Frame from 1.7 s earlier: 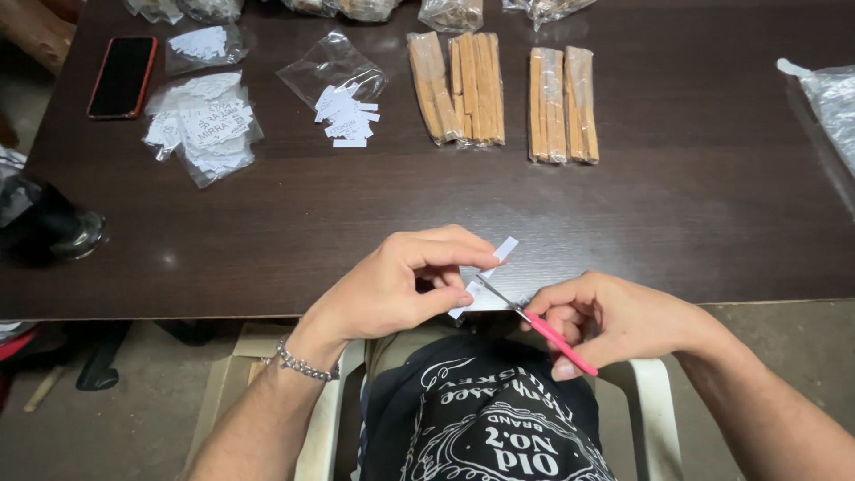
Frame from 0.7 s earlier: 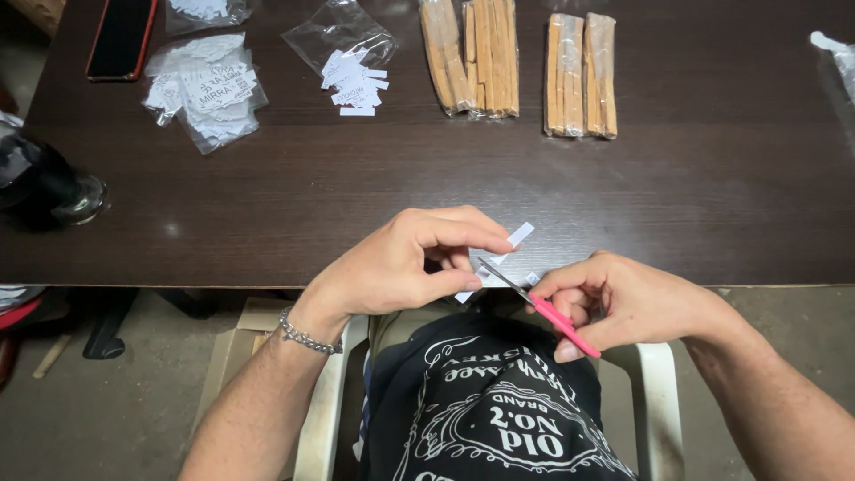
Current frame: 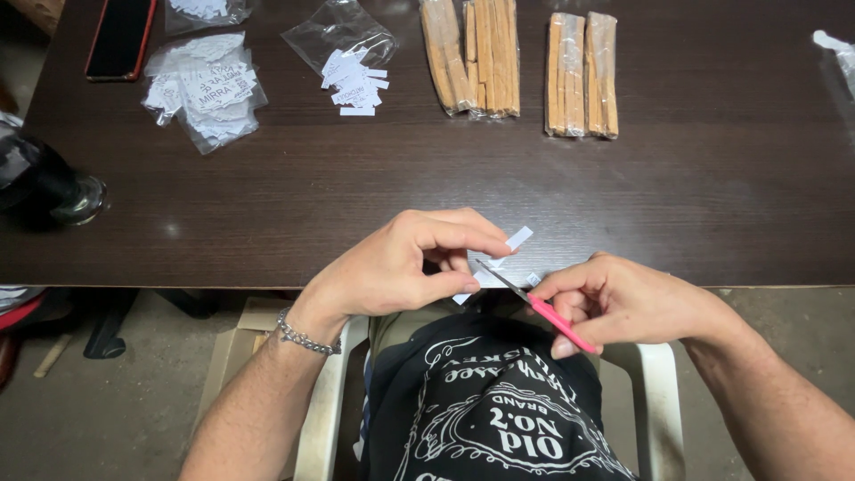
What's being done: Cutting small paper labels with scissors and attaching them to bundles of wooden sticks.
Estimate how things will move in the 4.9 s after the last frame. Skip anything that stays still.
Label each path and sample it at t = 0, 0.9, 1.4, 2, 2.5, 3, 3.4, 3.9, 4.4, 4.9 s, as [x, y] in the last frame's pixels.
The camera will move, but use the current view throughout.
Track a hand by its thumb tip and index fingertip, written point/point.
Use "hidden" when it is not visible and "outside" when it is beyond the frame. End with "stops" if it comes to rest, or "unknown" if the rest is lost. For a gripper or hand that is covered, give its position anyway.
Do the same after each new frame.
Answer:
pink-handled scissors: [540, 306] [744, 222] stops
wrapped bundle of wooden sticks: [603, 75] [603, 75] [603, 75] [603, 75] [618, 57] [657, 54] [630, 24] [607, 60] [614, 69] [622, 60]
small white paper label: [516, 239] hidden hidden [436, 257] [427, 240] [433, 195] [530, 70] [548, 67] [552, 55] [571, 74]
left hand: [477, 282]/[511, 258] [417, 315]/[486, 284] [419, 324]/[451, 329] [436, 253]/[413, 210] [426, 238]/[407, 211] [434, 191]/[424, 154] [530, 66]/[528, 35] [546, 58]/[550, 52] [540, 84]/[550, 53] [539, 107]/[561, 76]
right hand: [553, 359]/[529, 329] [759, 225]/[751, 204] [671, 263]/[663, 243] [593, 240]/[586, 223] [612, 97]/[624, 83] [681, 86]/[656, 46] [615, 59]/[614, 30] [604, 54]/[589, 56] [584, 80]/[580, 80] [574, 90]/[589, 76]

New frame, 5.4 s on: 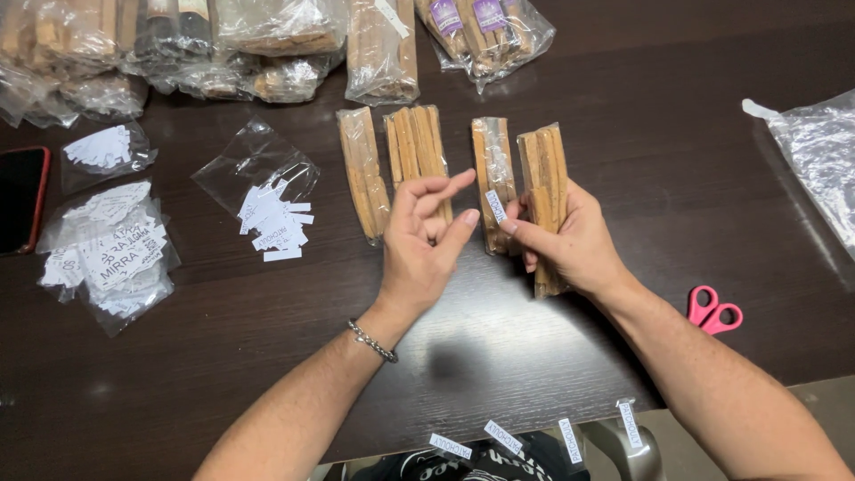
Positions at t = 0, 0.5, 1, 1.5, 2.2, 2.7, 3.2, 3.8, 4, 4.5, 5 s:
wrapped bundle of wooden sticks: [545, 208] [542, 211] [560, 200] [535, 221] [544, 218] [518, 236] [506, 235] [506, 254] [509, 264] stops
small white paper label: [496, 207] [484, 226] [475, 220] [486, 243] [508, 212] [503, 212] [501, 221] [496, 236] [495, 261] stops
left hand: [474, 218]/[455, 188] [479, 231]/[460, 179] [468, 225]/[463, 194] [485, 246]/[479, 204] [495, 238]/[495, 235] [478, 221]/[488, 231] [480, 233]/[480, 249] [467, 225]/[470, 247] [470, 240]/[461, 265] [470, 242]/[455, 264] [472, 247]/[460, 264]
right hand: [502, 226]/[519, 207] [498, 233]/[514, 214] [516, 213]/[535, 191] [492, 248]/[506, 214] [501, 226]/[516, 207] [505, 244]/[493, 206] [493, 249]/[475, 216] [492, 269]/[470, 233] [498, 291]/[466, 250] [505, 301]/[469, 259] [494, 275]/[466, 259]

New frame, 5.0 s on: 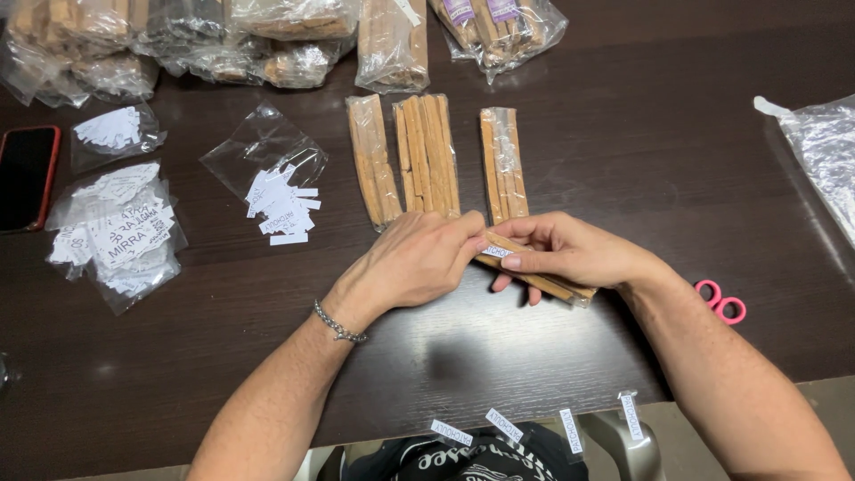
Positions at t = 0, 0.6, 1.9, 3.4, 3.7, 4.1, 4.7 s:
wrapped bundle of wooden sticks: [516, 259] [515, 255] [515, 235] [578, 165] [587, 170] stops
wrapped bundle of wooden sticks: [374, 162] [374, 162] [374, 162] [374, 156] [371, 162] [355, 159] [361, 132]
small white paper label: [497, 251] [495, 243] [512, 229] [570, 147] [581, 146] stops
left hand: [477, 236]/[465, 252] [477, 217]/[449, 235] [497, 223]/[471, 162] [396, 173]/[357, 114] [375, 196]/[334, 122] [362, 174]/[328, 143] [375, 150]/[331, 107]
right hand: [499, 264]/[471, 248] [498, 256]/[472, 242] [512, 254]/[480, 220] [569, 161]/[587, 117] [577, 151]/[613, 90] [496, 243]/[487, 239] [511, 204]/[514, 212]

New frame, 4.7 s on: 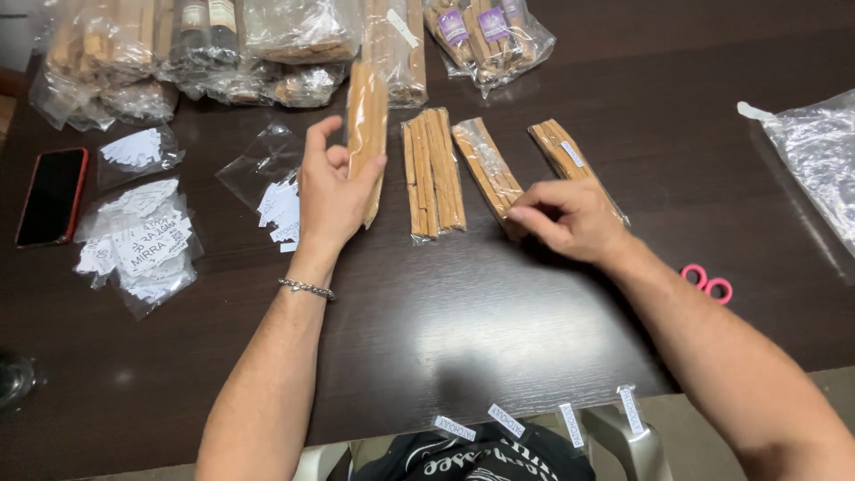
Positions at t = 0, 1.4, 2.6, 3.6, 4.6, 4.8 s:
wrapped bundle of wooden sticks: [366, 144] [508, 239] [526, 214] [496, 250] [482, 234] [482, 231]
wrapped bundle of wooden sticks: [492, 175] [510, 178] stops
small white paper label: [454, 428] [454, 428] [454, 428] [458, 430] [483, 230] [479, 223]
left hand: [379, 161]/[338, 123] [445, 203]/[465, 207] [453, 403]/[446, 398] [469, 427]/[466, 464] [477, 230]/[482, 244] [475, 227]/[480, 241]
right hand: [507, 207]/[510, 215] [504, 239]/[503, 190] [520, 201]/[511, 206] [487, 239]/[475, 232] [493, 246]/[470, 200] [493, 243]/[473, 197]

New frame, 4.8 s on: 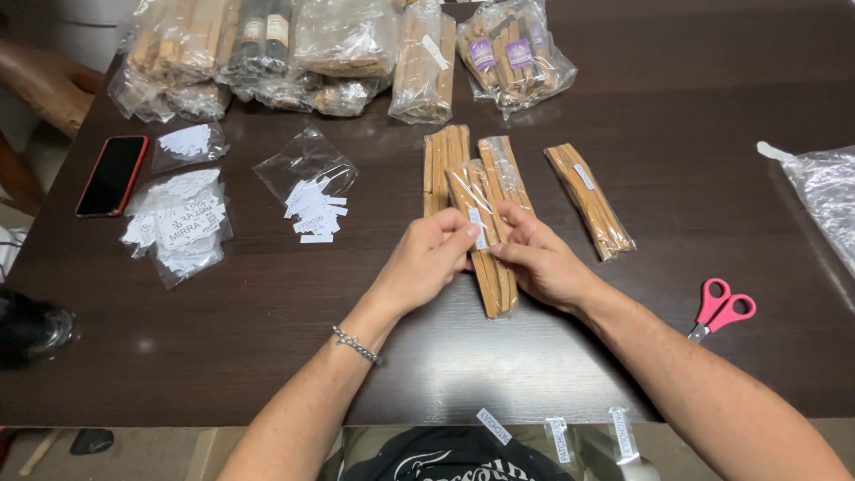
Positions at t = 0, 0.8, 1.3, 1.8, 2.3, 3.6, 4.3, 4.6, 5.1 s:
wrapped bundle of wooden sticks: [482, 239] [507, 244] [522, 227] [521, 229] [516, 230] [520, 283] [522, 281] [513, 263] [504, 260]
small white paper label: [477, 228] [462, 235] [479, 214] [476, 212] [471, 211] [496, 264] [498, 260] [499, 243] [499, 248]
left hand: [473, 233]/[477, 246] [463, 259]/[455, 256] [469, 242]/[465, 229] [476, 248]/[475, 236] [468, 232]/[468, 236] [497, 246]/[471, 266] [495, 244]/[473, 252] [478, 205]/[442, 165] [483, 219]/[473, 191]
right hand: [493, 252]/[478, 208] [487, 257]/[487, 254] [498, 237]/[497, 230] [496, 238]/[496, 229] [493, 242]/[493, 236] [502, 266]/[472, 261] [501, 269]/[469, 248] [503, 253]/[470, 226] [503, 264]/[465, 220]

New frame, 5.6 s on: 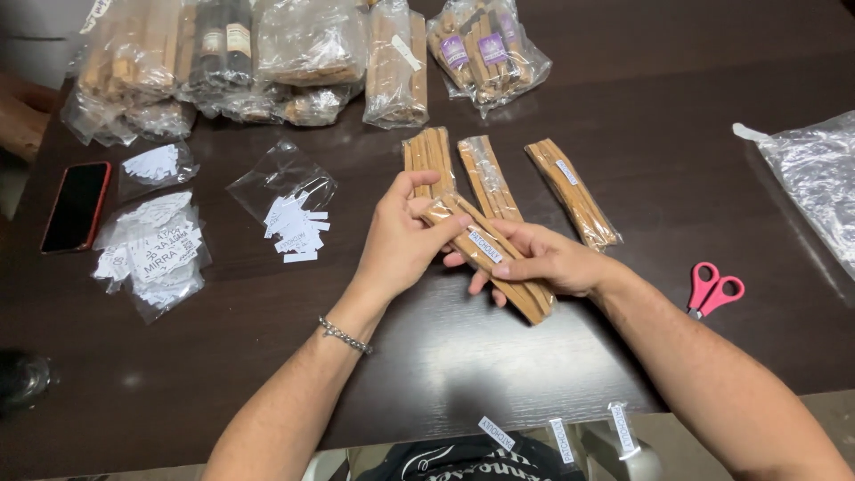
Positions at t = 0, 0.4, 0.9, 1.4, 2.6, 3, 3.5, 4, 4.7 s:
wrapped bundle of wooden sticks: [490, 258] [517, 246] [635, 184] [629, 189] stops
wrapped bundle of wooden sticks: [440, 163] [440, 163] [440, 163] [429, 198] [507, 214] [523, 208] [506, 229] [506, 239] [492, 244]
wrapped bundle of wooden sticks: [415, 163] [415, 163] [415, 163] [410, 207] [414, 201] stops
small white paper label: [485, 247] [508, 236] [626, 165] stops
small white paper label: [497, 433] [497, 433] [497, 433] [497, 433] [497, 433] [497, 433] [495, 438] [514, 453] [491, 240]
left hand: [468, 225]/[440, 179] [452, 204]/[421, 172] [428, 197]/[384, 163] [432, 214]/[407, 185] [516, 279]/[500, 226] [480, 385]/[467, 390] [501, 463]/[506, 469] [530, 467]/outside [488, 247]/[498, 269]
right hand: [489, 267]/[451, 227] [511, 255]/[474, 214] [636, 183]/[628, 139] [670, 215]/[668, 163] [501, 216]/[483, 201] [520, 202]/[503, 194] [503, 223]/[488, 215] [501, 234]/[482, 218] [495, 247]/[470, 209]

